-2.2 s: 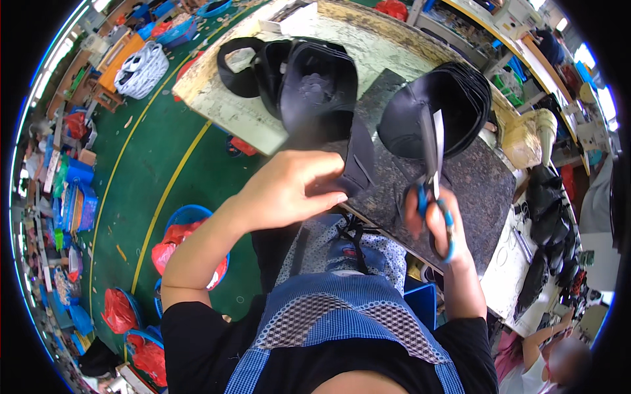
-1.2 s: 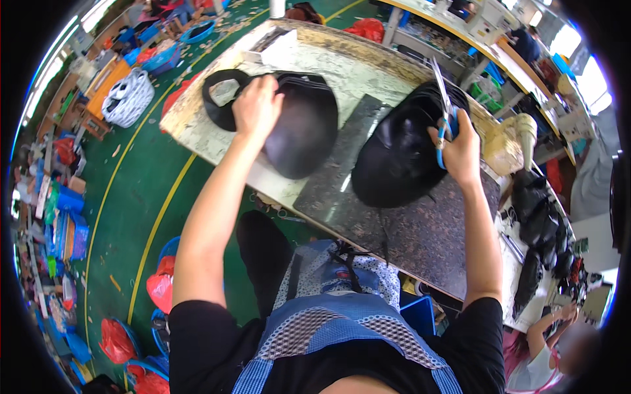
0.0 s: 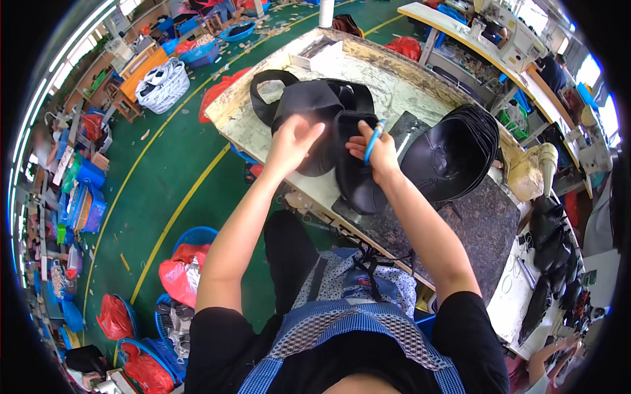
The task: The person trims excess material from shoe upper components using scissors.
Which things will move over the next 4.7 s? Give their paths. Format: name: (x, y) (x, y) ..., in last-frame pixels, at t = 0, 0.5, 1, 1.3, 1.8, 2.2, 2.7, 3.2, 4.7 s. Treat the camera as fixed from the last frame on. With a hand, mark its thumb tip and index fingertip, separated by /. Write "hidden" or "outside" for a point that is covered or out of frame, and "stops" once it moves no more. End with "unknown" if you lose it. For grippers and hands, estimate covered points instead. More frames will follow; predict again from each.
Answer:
blue-handled scissors: (380, 133) (385, 128) (400, 160) (443, 178) (436, 249) (430, 246) (424, 246) (445, 247) (495, 199)
black shoe upper: (357, 165) (357, 169) (357, 180) (388, 186) (436, 166) (439, 175) (408, 167) (430, 163) (439, 223)
left hand: (323, 126)/(309, 133) (333, 140)/(327, 134) (331, 140)/(318, 128) (364, 185)/(364, 176) (403, 188)/(404, 175) (403, 207)/(409, 194) (383, 182)/(401, 172) (413, 194)/(425, 186) (423, 244)/(433, 200)
right hand: (357, 116)/(357, 126) (366, 118)/(365, 125) (373, 164)/(385, 161) (411, 183)/(422, 180) (468, 254)/(413, 295) (461, 242)/(428, 293) (451, 257)/(425, 286) (479, 247)/(437, 299) (470, 225)/(482, 213)

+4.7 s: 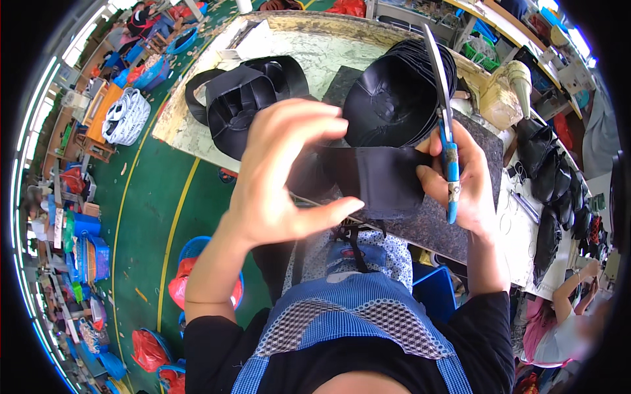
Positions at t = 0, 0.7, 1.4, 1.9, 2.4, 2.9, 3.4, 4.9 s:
blue-handled scissors: (446, 133) (420, 209) (433, 212) (489, 188) (424, 168) (353, 202) (373, 204) (372, 211)
black shoe upper: (370, 180) (377, 122) (408, 146) (378, 109) (379, 120) hidden hidden hidden
black shoe upper: hidden hidden hidden hidden (299, 146) (289, 104) (333, 129) (333, 139)
left hand: (353, 210)/(347, 156) (358, 169)/(364, 135) (393, 188)/(382, 170) (436, 109)/(416, 93) (264, 117)/(254, 121) (281, 151)/(280, 115) (316, 182)/(311, 170) (332, 190)/(345, 170)
right hand: (420, 172)/(433, 154) (463, 202)/(412, 272) (473, 220)/(436, 266) (507, 192)/(475, 228) (438, 185)/(405, 214) (399, 195)/(347, 259) (412, 187)/(388, 260) (407, 199)/(390, 266)

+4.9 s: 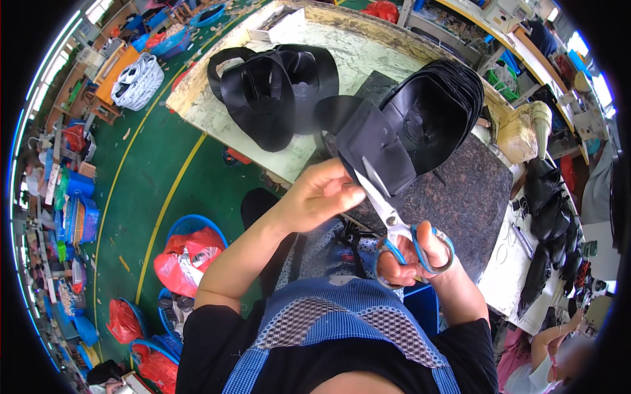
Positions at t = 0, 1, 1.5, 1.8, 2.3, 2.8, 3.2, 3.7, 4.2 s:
blue-handled scissors: (394, 224) (432, 150) (449, 197) (395, 222) (387, 228) (395, 236) (474, 206) (489, 223) (425, 178)
black shoe upper: (369, 146) (359, 182) (348, 146) (355, 140) (368, 175) (386, 189) (370, 129) (393, 132) hidden
black shoe upper: hidden hidden hidden hidden (264, 101) (264, 101) (264, 101) (264, 101) (244, 119)
left hand: (360, 197)/(376, 179) (367, 231)/(367, 224) (333, 183)/(338, 148) (336, 176)/(342, 144) (340, 211)/(335, 192) (362, 225)/(352, 207) (416, 165)/(423, 149) (281, 74)/(260, 52) (205, 94)/(214, 96)
right hand: (430, 218)/(401, 278) (402, 184)/(420, 170) (435, 230)/(414, 222) (439, 227)/(381, 281) (424, 225)/(386, 282) (437, 230)/(401, 288) (497, 215)/(455, 256) (506, 218)/(477, 242) (444, 186)/(404, 220)

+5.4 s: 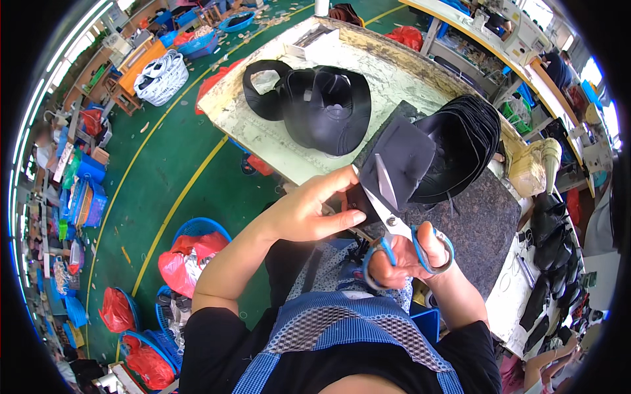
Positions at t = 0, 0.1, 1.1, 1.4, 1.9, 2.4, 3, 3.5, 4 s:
blue-handled scissors: (393, 223) (396, 221) (403, 232) (399, 236) (396, 234) (404, 253) (410, 241) (401, 241) (473, 223)
black shoe upper: (396, 163) (394, 161) (371, 157) (373, 168) (378, 176) (358, 205) (379, 171) (383, 197) (388, 140)
left hand: (360, 221)/(371, 192) (360, 219)/(370, 188) (365, 200)/(379, 187) (368, 216)/(384, 205) (365, 231)/(372, 222) (388, 178)/(383, 179) (364, 201)/(381, 167) (362, 226)/(381, 203) (430, 179)/(435, 168)
right hand: (434, 222)/(391, 276) (435, 225)/(397, 273) (444, 224)/(403, 288) (435, 227)/(406, 286) (428, 230)/(405, 281) (431, 263)/(409, 292) (452, 229)/(411, 296) (435, 240)/(400, 293) (499, 231)/(461, 268)

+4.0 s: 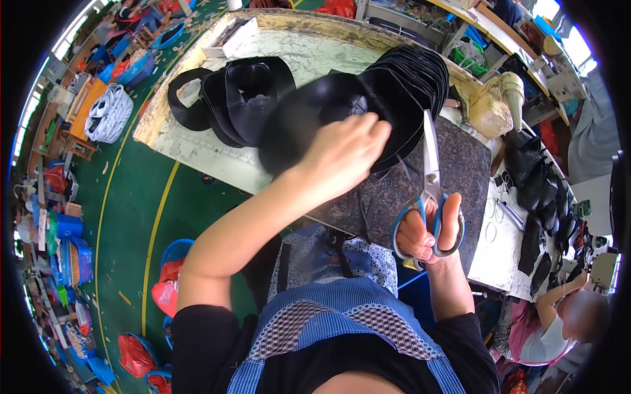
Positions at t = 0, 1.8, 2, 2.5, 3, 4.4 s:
blue-handled scissors: (431, 187) (333, 217) (331, 214) (340, 224) (356, 221) (363, 226)
black shoe upper: (246, 103) (291, 155) (307, 158) (284, 164) (283, 140) (289, 184)
left hand: (374, 148)/(376, 134) (280, 201)/(287, 170) (293, 208)/(297, 181) (269, 176)/(289, 163) (292, 181)/(307, 170) (288, 180)/(288, 164)
right hand: (464, 191)/(427, 241) (375, 203)/(350, 272) (372, 201)/(345, 270) (371, 222)/(359, 269) (395, 205)/(371, 275) (399, 229)/(380, 268)

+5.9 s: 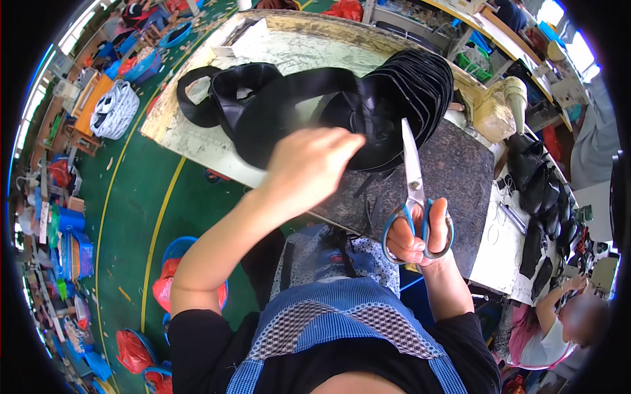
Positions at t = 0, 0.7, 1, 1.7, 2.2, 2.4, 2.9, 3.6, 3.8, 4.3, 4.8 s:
blue-handled scissors: (416, 192) (444, 188) (409, 182) (368, 171) (348, 128) (352, 181) (329, 221) (328, 227) (330, 228) (344, 226) (334, 223)
black shoe upper: (301, 113) (330, 133) (330, 133) (330, 133) hidden hidden hidden hidden hidden hidden hidden
black shoe upper: (242, 91) (246, 109) (246, 107) (242, 111) (274, 171) (239, 162) (269, 156) (272, 169) (274, 169) (263, 146) (281, 157)
left hand: (346, 156)/(351, 144) (216, 93)/(206, 93) (211, 87)/(204, 91) (220, 101)/(214, 95) (264, 202)/(261, 193) (249, 185)/(250, 169) (267, 198)/(266, 180) (256, 185)/(271, 187) (255, 177)/(267, 184) (273, 182)/(285, 168) (295, 206)/(305, 192)
right hand: (445, 195)/(407, 246) (469, 195)/(435, 233) (436, 186)/(400, 229) (377, 179)/(346, 202) (311, 147)/(325, 149) (363, 204)/(331, 221) (377, 204)/(330, 280) (360, 231)/(350, 269) (363, 231)/(353, 270) (382, 211)/(363, 278) (368, 212)/(354, 276)

